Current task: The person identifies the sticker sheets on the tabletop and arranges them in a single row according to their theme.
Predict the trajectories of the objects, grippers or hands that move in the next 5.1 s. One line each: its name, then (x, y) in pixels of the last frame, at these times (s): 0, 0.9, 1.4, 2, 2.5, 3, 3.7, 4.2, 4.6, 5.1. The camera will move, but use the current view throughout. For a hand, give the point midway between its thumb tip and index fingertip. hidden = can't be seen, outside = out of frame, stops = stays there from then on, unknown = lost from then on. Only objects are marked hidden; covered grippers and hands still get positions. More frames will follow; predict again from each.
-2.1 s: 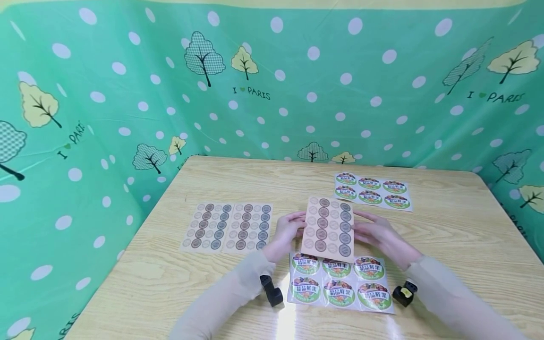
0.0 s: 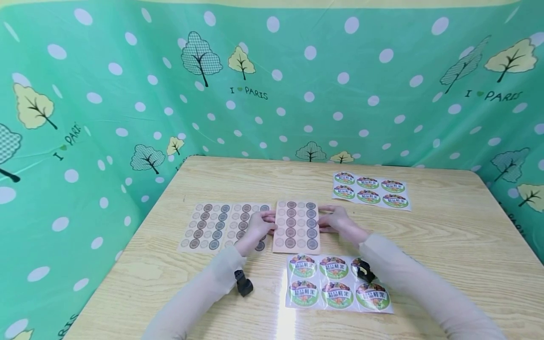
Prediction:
left hand: (273, 221) (270, 224) (269, 224) (272, 226) (278, 234) (279, 242) (285, 252) (290, 258) (293, 264) (294, 270)
right hand: (317, 216) (312, 220) (312, 220) (313, 225) (320, 236) (334, 243) (354, 253) (364, 260) (365, 266) (365, 272)

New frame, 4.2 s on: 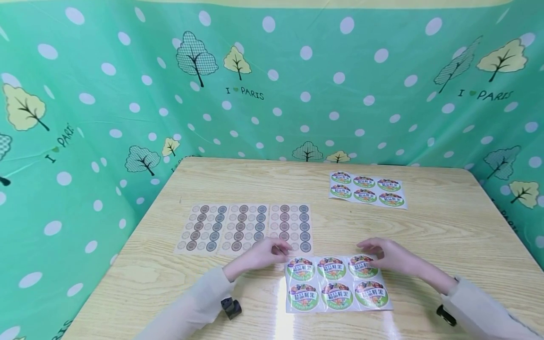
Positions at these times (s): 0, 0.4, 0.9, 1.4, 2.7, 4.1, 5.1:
white sheet of oval fruit stickers: (336, 282) (336, 282) (336, 283) (336, 285) (337, 281) (353, 261) (360, 246)
left hand: (287, 258) (291, 264) (292, 270) (291, 271) (294, 263) (310, 239) (321, 224)
right hand: (361, 259) (362, 265) (363, 271) (364, 272) (373, 260) (391, 242) (398, 232)

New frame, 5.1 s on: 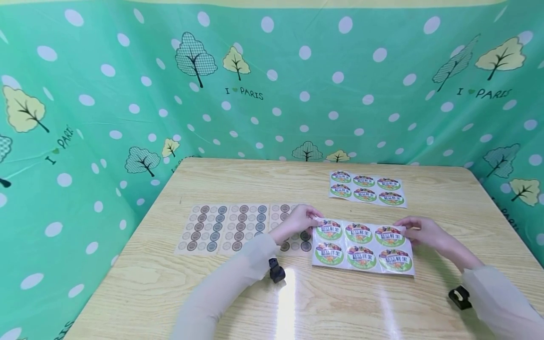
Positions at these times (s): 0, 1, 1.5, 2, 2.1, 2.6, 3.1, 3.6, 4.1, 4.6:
left hand: (321, 223) (322, 221) (322, 222) (322, 223) (322, 223) (323, 222) (323, 214) (329, 204) (333, 197) (332, 191)
right hand: (398, 231) (396, 228) (396, 228) (397, 228) (397, 228) (398, 228) (400, 223) (402, 207) (404, 193) (400, 186)

